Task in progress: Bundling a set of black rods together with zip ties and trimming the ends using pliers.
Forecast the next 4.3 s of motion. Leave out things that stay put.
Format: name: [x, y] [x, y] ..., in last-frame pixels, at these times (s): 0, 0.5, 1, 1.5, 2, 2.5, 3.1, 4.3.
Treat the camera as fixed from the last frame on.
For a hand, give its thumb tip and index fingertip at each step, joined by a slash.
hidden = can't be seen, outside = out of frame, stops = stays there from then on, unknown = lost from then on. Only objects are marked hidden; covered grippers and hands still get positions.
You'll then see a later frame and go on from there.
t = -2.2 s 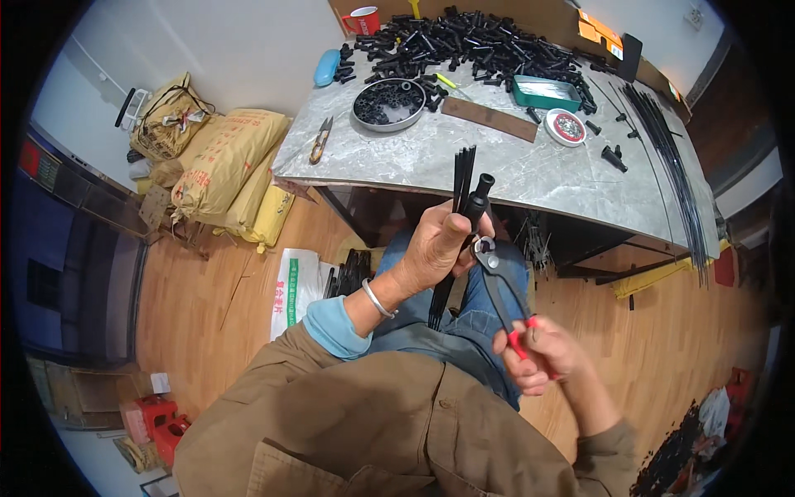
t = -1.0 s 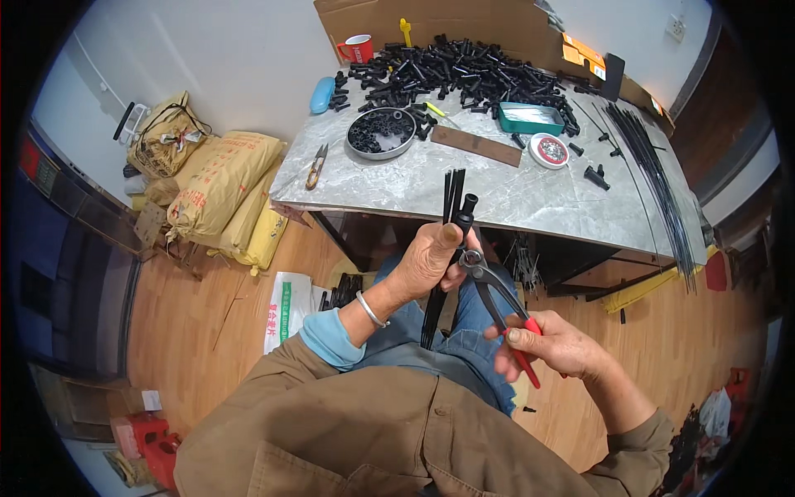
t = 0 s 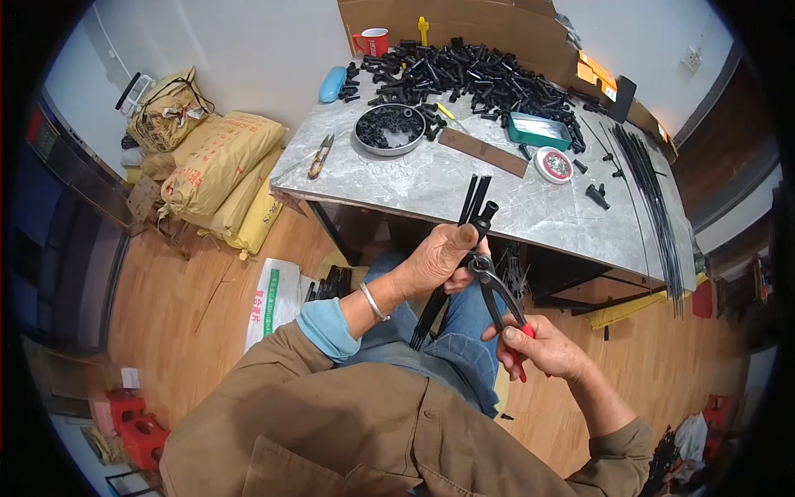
bundle of black rods: [452, 267] [452, 257] [441, 231] [439, 223] [443, 234] [438, 241] [424, 248] [430, 245]
red-handled pliers: [502, 311] [501, 301] [566, 166] [550, 155] [569, 150] [533, 181] [496, 200] [496, 203]
left hand: [469, 228]/[483, 264] [467, 215]/[482, 257] [449, 180]/[467, 211] [449, 178]/[469, 211] [457, 186]/[475, 215] [453, 199]/[476, 215] [439, 204]/[461, 218] [448, 207]/[465, 215]
right hand: [505, 329]/[489, 342] [497, 318]/[501, 341] [572, 181]/[575, 177] [559, 164]/[566, 163] [561, 162]/[563, 170] [514, 199]/[511, 211] [470, 215]/[466, 234] [469, 217]/[462, 233]

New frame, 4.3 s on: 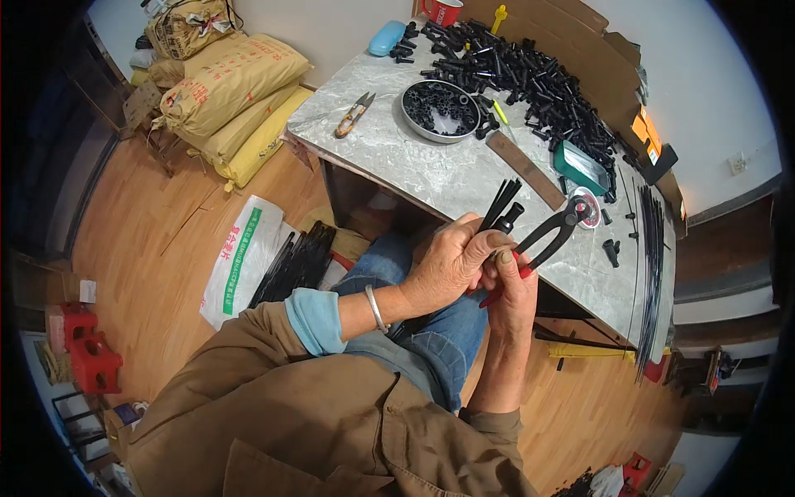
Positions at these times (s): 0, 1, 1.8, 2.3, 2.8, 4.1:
bundle of black rods: [460, 263] [464, 268] [467, 270] [467, 271] [469, 270] [469, 278]
red-handled pliers: [540, 242] [544, 257] [551, 270] [551, 269] [545, 273] [518, 340]
left hand: [498, 235]/[502, 241] [508, 242]/[511, 249] [509, 243]/[512, 246] [512, 244]/[514, 249] [512, 246]/[512, 254] [519, 234]/[513, 280]
right hand: [509, 248]/[492, 257] [514, 257]/[500, 264] [514, 260]/[501, 264] [515, 263]/[502, 265] [510, 264]/[503, 264] [503, 360]/[494, 357]

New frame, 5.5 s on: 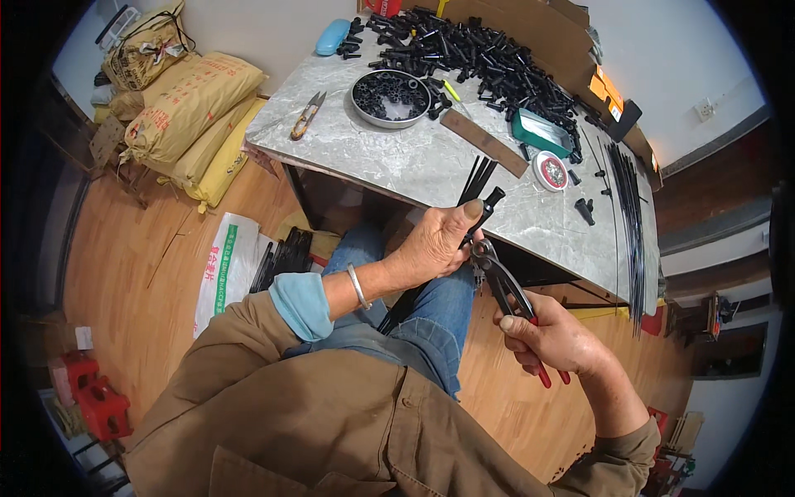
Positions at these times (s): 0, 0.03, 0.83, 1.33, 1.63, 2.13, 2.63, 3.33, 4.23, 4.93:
bundle of black rods: [440, 257] [440, 257] [421, 167] [418, 137] [502, 270] [533, 290] [404, 282] [409, 284] [419, 264] [412, 242]
red-handled pliers: [515, 306] [514, 304] [506, 204] stops
left hand: [474, 203]/[477, 248] [475, 204]/[477, 247] [464, 82]/[444, 96] outside/[419, 31] [422, 220]/[440, 244] [549, 326]/[549, 279] [453, 228]/[452, 222] [454, 239]/[431, 256] [387, 102]/[387, 98] [398, 98]/[399, 97]
right hand: [499, 321]/[504, 327] [498, 321]/[504, 327] [486, 210]/[510, 201] [380, 328]/[375, 287] [571, 293]/[551, 284] [584, 275]/[570, 279] [407, 256]/[416, 246] [438, 255]/[438, 263] [431, 249]/[437, 243] [430, 222]/[430, 221]

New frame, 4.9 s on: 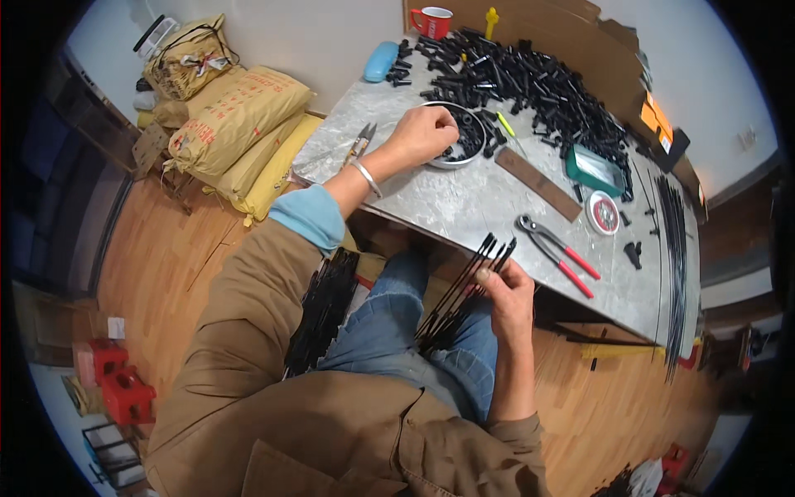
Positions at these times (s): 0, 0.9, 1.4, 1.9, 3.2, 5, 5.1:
bundle of black rods: [462, 293] [479, 315] [481, 314] [486, 320] [487, 335] [486, 349] [486, 349]
small black plastic ring: hidden [514, 256] [516, 257] [532, 262] [524, 296] [517, 301] [515, 299]
left hand: [454, 138]/[454, 136] [518, 244]/[519, 248] [520, 244]/[516, 248] [534, 263]/[533, 253] [511, 305]/[520, 290] [526, 322]/[519, 311] [525, 325]/[512, 318]
right hand: [481, 274]/[481, 273] [492, 294]/[491, 290] [493, 293]/[493, 290] [497, 290]/[496, 293] [495, 316]/[500, 328] [510, 313]/[498, 320] [507, 317]/[500, 329]

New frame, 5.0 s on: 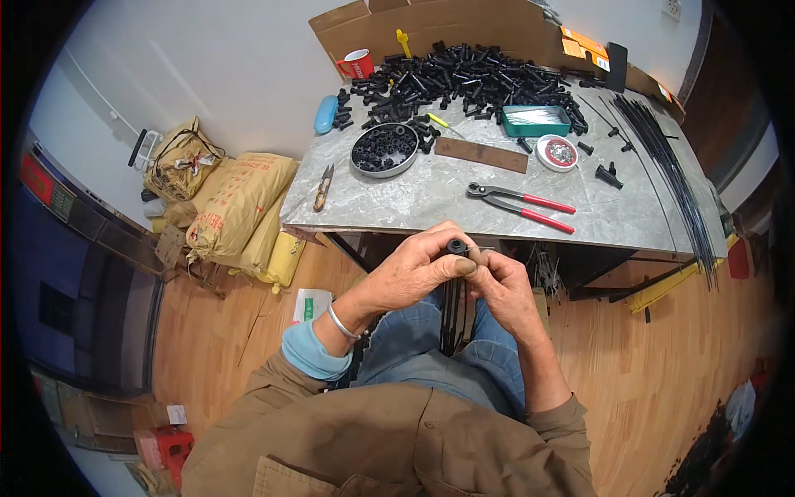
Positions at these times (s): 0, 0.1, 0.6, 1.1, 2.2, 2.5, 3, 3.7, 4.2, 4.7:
bundle of black rods: [455, 304] [455, 304] [439, 305] [436, 310] [422, 302] [423, 302] [426, 296] [420, 315] [417, 316] [412, 313]
red-handled pliers: [520, 205] [520, 205] [520, 205] [520, 205] [510, 256] [510, 254] [488, 279] [508, 300] [501, 287] [494, 302]
small black plastic ring: [457, 247] [457, 247] [451, 244] [450, 243] [440, 236] [442, 236] [430, 243] hidden hidden hidden
left hand: [470, 261]/[469, 257] [472, 265]/[468, 267] [433, 224]/[457, 260] [431, 215]/[455, 261] [421, 213]/[455, 249] [422, 214]/[457, 245] [411, 216]/[449, 256] [434, 224]/[461, 258] [428, 223]/[456, 261] [425, 224]/[454, 268]
right hand: [467, 266]/[466, 279] [465, 269]/[470, 286] [474, 246]/[478, 244] [472, 249]/[469, 276] [533, 261]/[538, 248] [537, 258]/[537, 254] [503, 308]/[515, 300] [516, 333]/[519, 321] [515, 314]/[509, 297] [491, 320]/[487, 325]

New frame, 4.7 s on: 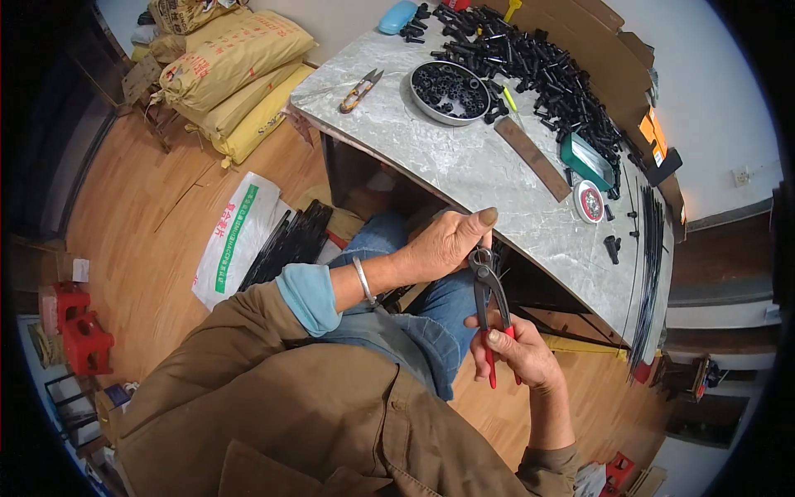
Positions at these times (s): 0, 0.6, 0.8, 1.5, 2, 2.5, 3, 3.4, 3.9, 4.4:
bundle of black rods: [416, 288] [419, 289] [418, 271] [443, 243] [444, 247] [454, 262] [432, 277] [422, 281] stops
red-handled pliers: [492, 311] [483, 316] [523, 283] [585, 193] [593, 190] [619, 188] [542, 224] [530, 226] stops
left hand: [490, 211]/[474, 260] [486, 212]/[475, 255] [467, 183]/[466, 231] [476, 172]/[475, 227] [477, 176]/[477, 232] [488, 196]/[501, 241] [476, 205]/[498, 215] [467, 205]/[493, 209] stops
right hand: [491, 331]/[470, 326] [474, 319]/[466, 352] [536, 281]/[542, 275] [588, 204]/[594, 204] [593, 199]/[599, 204] [604, 202]/[604, 212] [517, 218]/[501, 233] [493, 219]/[479, 224] stops

